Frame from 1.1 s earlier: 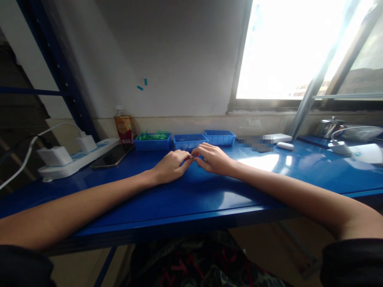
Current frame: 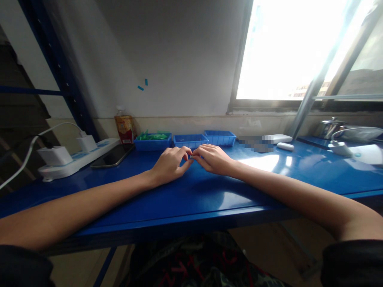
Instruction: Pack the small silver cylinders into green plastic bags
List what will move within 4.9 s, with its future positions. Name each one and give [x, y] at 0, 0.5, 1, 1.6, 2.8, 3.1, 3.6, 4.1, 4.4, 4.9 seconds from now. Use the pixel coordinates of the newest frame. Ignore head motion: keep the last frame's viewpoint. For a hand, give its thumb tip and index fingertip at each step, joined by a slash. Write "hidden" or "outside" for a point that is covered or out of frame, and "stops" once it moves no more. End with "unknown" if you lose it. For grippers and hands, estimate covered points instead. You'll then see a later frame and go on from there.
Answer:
small silver cylinder: [192, 157] [192, 157] [194, 158] [194, 158] [192, 155] [194, 155] [205, 150] hidden hidden hidden
small silver cylinder: hidden hidden hidden hidden hidden hidden hidden [207, 155] [208, 150] [194, 156]
left hand: [193, 162]/[191, 155] [192, 159]/[191, 160] [193, 161]/[193, 161] [193, 162]/[194, 162] [192, 158]/[192, 160] [193, 159]/[193, 164] [195, 164]/[195, 162] [194, 165]/[195, 165] [194, 165]/[194, 164] [193, 164]/[193, 159]
right hand: [194, 159]/[194, 158] [193, 159]/[195, 158] [193, 159]/[198, 164] [194, 160]/[199, 165] [193, 160]/[194, 156] [195, 157]/[195, 154] [212, 151]/[205, 151] [209, 154]/[208, 156] [211, 151]/[208, 150] [197, 161]/[198, 161]

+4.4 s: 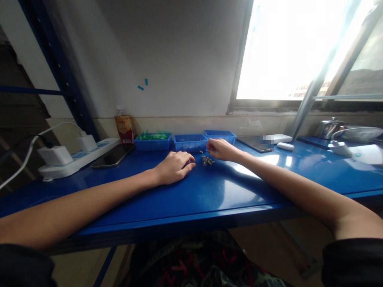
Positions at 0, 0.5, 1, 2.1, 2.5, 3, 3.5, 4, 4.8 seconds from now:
small silver cylinder: [208, 150] [194, 156] [192, 157] [192, 154] [220, 130] hidden hidden hidden hidden
small silver cylinder: hidden hidden hidden hidden hidden [210, 160] [195, 157] stops
left hand: [195, 165]/[194, 164] [193, 164]/[193, 159] [194, 160]/[191, 160] [193, 155]/[192, 162] [195, 165]/[197, 161] [195, 166]/[197, 163] [192, 163]/[193, 158] [194, 155]/[191, 157] [195, 161]/[193, 156]
right hand: [211, 151]/[208, 150] [198, 161]/[198, 161] [196, 162]/[193, 159] [195, 158]/[195, 155] [221, 132]/[221, 128] [217, 162]/[216, 164] [199, 160]/[197, 161] [194, 162]/[193, 155] [195, 155]/[196, 158]

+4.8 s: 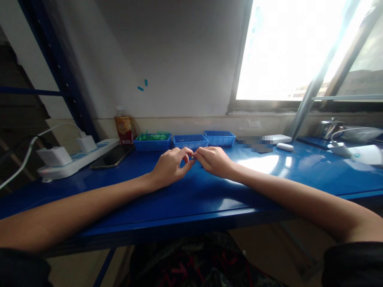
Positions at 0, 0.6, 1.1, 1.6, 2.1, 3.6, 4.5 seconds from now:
small silver cylinder: [193, 157] [192, 154] [191, 154] [220, 121] hidden hidden hidden
small silver cylinder: hidden hidden hidden hidden [204, 161] [194, 157] [192, 156]
left hand: [195, 162]/[193, 157] [194, 154]/[192, 161] [192, 156]/[191, 160] [196, 171]/[199, 167] [197, 171]/[197, 172] [197, 165]/[194, 162] [193, 158]/[191, 162]
right hand: [195, 155]/[196, 159] [195, 156]/[194, 155] [194, 157]/[193, 156] [222, 126]/[224, 121] [208, 162]/[204, 163] [197, 156]/[195, 157] [197, 158]/[191, 157]

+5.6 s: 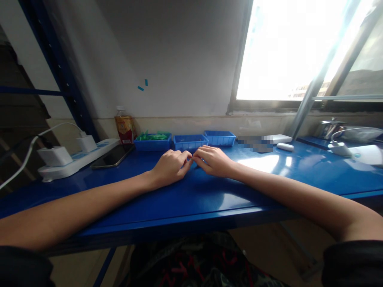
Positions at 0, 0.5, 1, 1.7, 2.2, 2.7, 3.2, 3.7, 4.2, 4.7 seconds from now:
small silver cylinder: [192, 157] [192, 156] [192, 156] [225, 113] hidden hidden hidden hidden hidden hidden
left hand: [192, 161]/[190, 160] [192, 160]/[190, 159] [191, 159]/[190, 159] [198, 175]/[205, 164] [190, 167]/[192, 165] [191, 165]/[193, 161] [192, 165]/[192, 163] stops
right hand: [194, 160]/[195, 161] [195, 158]/[193, 157] [194, 161]/[193, 156] [227, 117]/[224, 115] [198, 158]/[198, 155] [196, 165]/[194, 163] [196, 163]/[195, 161] [199, 161]/[193, 160] [195, 163]/[197, 164] [196, 164]/[196, 164]

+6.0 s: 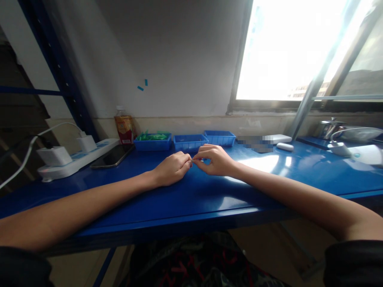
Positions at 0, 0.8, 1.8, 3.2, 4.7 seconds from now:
small silver cylinder: [192, 160] [192, 156] [204, 133] hidden hidden
small silver cylinder: hidden hidden hidden [208, 156] [199, 156]
left hand: [191, 162]/[190, 169] [193, 163]/[192, 156] [195, 165]/[195, 164] [190, 166]/[197, 159] [186, 156]/[189, 158]
right hand: [194, 162]/[193, 164] [194, 154]/[195, 159] [206, 136]/[205, 134] [215, 158]/[209, 161] [199, 158]/[200, 156]

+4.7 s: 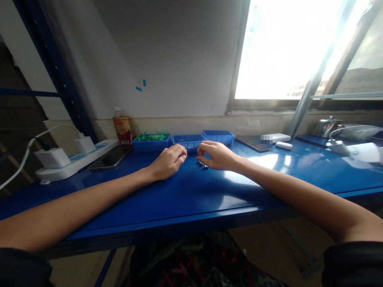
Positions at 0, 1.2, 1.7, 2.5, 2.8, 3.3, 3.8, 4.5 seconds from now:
small silver cylinder: [198, 156] [189, 156] stops
left hand: [185, 156]/[188, 158] [189, 159]/[187, 160] [191, 162]/[188, 165] stops
right hand: [198, 158]/[200, 156] [192, 161]/[190, 157] [192, 161]/[191, 159] [193, 158]/[195, 159] [195, 159]/[193, 158] [194, 157]/[195, 158] [195, 160]/[192, 157] [194, 158]/[194, 160]

